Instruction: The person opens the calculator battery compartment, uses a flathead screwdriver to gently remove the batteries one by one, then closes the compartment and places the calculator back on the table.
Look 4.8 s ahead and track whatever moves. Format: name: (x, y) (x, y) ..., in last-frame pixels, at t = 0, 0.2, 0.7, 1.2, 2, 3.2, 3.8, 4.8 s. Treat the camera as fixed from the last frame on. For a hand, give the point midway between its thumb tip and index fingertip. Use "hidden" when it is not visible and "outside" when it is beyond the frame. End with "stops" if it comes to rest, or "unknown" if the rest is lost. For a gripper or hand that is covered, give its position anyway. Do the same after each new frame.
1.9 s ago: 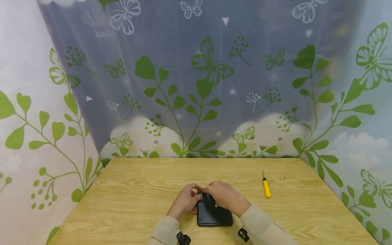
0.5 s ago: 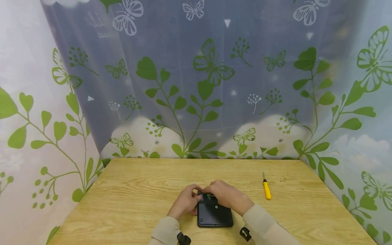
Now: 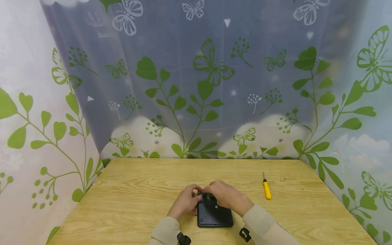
black battery cover: (208, 195) (208, 195) (208, 195) (209, 194) (212, 192) (219, 190) (221, 189) (224, 188)
right hand: (210, 194) (210, 194) (210, 194) (211, 193) (215, 192) (221, 189) stops

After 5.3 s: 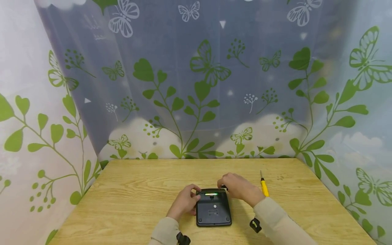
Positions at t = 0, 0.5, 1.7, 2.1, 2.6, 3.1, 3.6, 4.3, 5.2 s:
black battery cover: (224, 186) (225, 186) (228, 184) (228, 184) (230, 183) (230, 183) (231, 183) (233, 183) (235, 180)
right hand: (222, 186) (224, 185) (227, 183) (227, 183) (229, 182) (229, 182) (230, 182) (231, 182) (233, 179)

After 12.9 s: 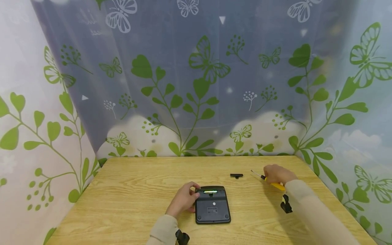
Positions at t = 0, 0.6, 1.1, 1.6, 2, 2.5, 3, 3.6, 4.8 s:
yellow-handled screwdriver: (266, 180) (260, 179) (255, 177) (250, 176) (247, 178) (241, 178) (238, 180) (237, 176) (233, 181)
right hand: (264, 177) (257, 178) (251, 176) (247, 175) (243, 175) (238, 177) (235, 177) (232, 176) (231, 178)

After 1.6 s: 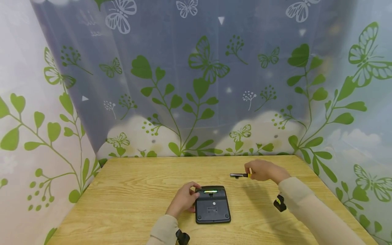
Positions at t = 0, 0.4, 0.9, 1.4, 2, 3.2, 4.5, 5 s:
yellow-handled screwdriver: (249, 176) (246, 177) (240, 177) (237, 179) (235, 177) (233, 179) (228, 179) (226, 179)
right hand: (246, 174) (243, 175) (237, 176) (235, 177) (232, 175) (231, 177) (228, 177) (227, 177)

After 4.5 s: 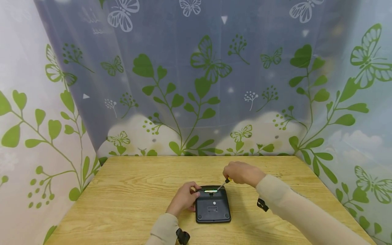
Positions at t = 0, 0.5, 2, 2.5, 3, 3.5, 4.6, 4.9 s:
yellow-handled screwdriver: (228, 179) (227, 180) (221, 183) (225, 180) (229, 181) (230, 181) (227, 180) (225, 182)

